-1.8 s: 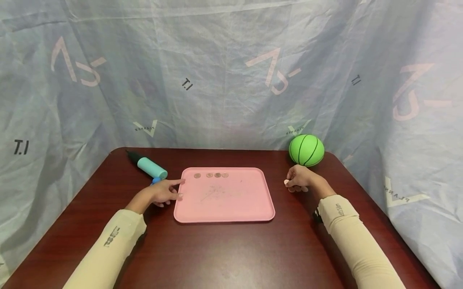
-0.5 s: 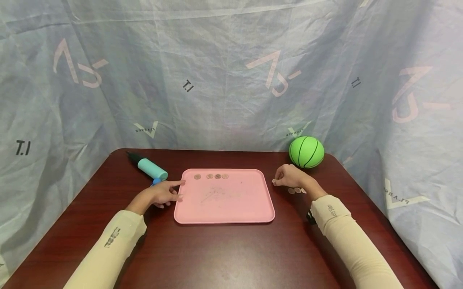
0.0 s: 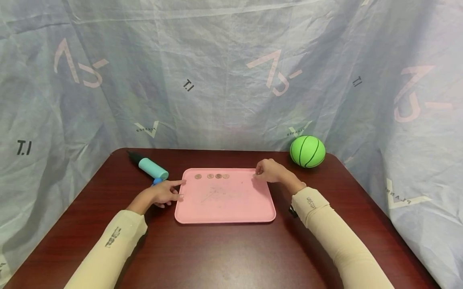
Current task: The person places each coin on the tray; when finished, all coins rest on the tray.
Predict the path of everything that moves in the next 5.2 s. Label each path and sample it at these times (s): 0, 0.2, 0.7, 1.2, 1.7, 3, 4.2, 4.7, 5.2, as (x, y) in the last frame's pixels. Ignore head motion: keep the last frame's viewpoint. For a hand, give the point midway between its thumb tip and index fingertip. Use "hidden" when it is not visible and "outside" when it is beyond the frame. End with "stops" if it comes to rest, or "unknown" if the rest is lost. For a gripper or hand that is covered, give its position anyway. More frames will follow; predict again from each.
small round coin: (255, 177) (247, 179) (238, 177) (233, 176) stops
right hand: (258, 177) (251, 179) (242, 178) (235, 176) (235, 176) (261, 179) (295, 193) stops

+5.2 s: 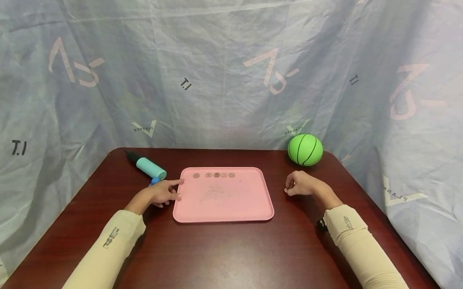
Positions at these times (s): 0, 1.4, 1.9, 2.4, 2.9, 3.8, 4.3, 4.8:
small round coin: (286, 190) (224, 186) (212, 184) (202, 182) (197, 180) stops
right hand: (290, 191) (229, 187) (217, 183) (205, 181) (201, 179) (216, 176) (254, 176) (287, 181)

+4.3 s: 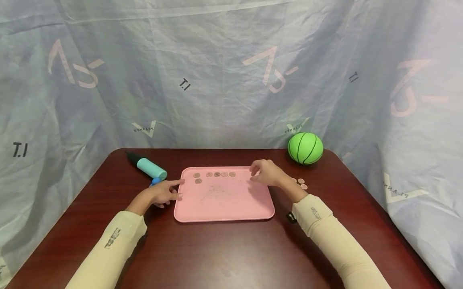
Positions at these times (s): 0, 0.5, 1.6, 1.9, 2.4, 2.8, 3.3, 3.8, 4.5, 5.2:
small round coin: hidden hidden (295, 186) (296, 186) (296, 187) (295, 188) (289, 187) (271, 182) (249, 185) (236, 186)
right hand: (254, 175) (287, 180) (296, 187) (298, 187) (298, 188) (296, 188) (292, 188) (274, 184) (252, 187) (239, 188)

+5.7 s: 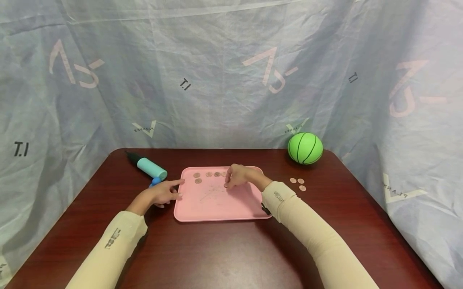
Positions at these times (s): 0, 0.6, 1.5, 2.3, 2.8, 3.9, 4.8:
small round coin: (226, 185) (210, 184) stops
small round coin: (293, 181) (293, 181) (293, 181) hidden hidden (292, 179) (280, 180)
right hand: (229, 186) (213, 186) (214, 184) (252, 179) (291, 183) (295, 181) (284, 182)

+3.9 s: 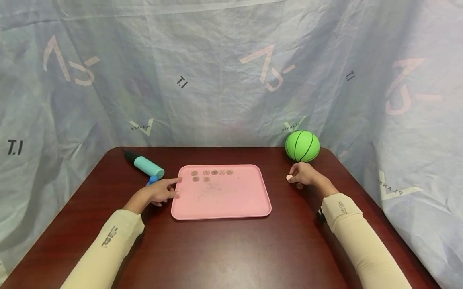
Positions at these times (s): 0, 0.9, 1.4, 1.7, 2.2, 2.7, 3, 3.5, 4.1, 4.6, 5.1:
small round coin: (289, 177) (277, 178) (263, 178) (254, 177) (239, 181) (232, 184) (232, 182) (228, 181) (221, 181) (217, 181) (213, 181)
right hand: (293, 179) (281, 180) (266, 179) (256, 177) (243, 181) (234, 185) (233, 184) (231, 181) (224, 181) (220, 182) (215, 180)

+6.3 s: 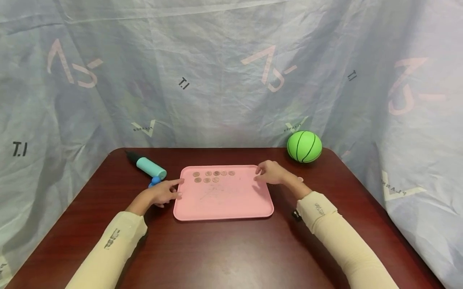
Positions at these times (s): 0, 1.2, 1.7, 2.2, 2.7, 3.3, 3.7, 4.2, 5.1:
small round coin: hidden (301, 186) (297, 186) (295, 186) (295, 186) (294, 186) (289, 186) (274, 180) (237, 181)
right hand: (258, 177) (304, 188) (301, 186) (298, 188) (297, 187) (296, 188) (292, 187) (277, 182) (241, 182)

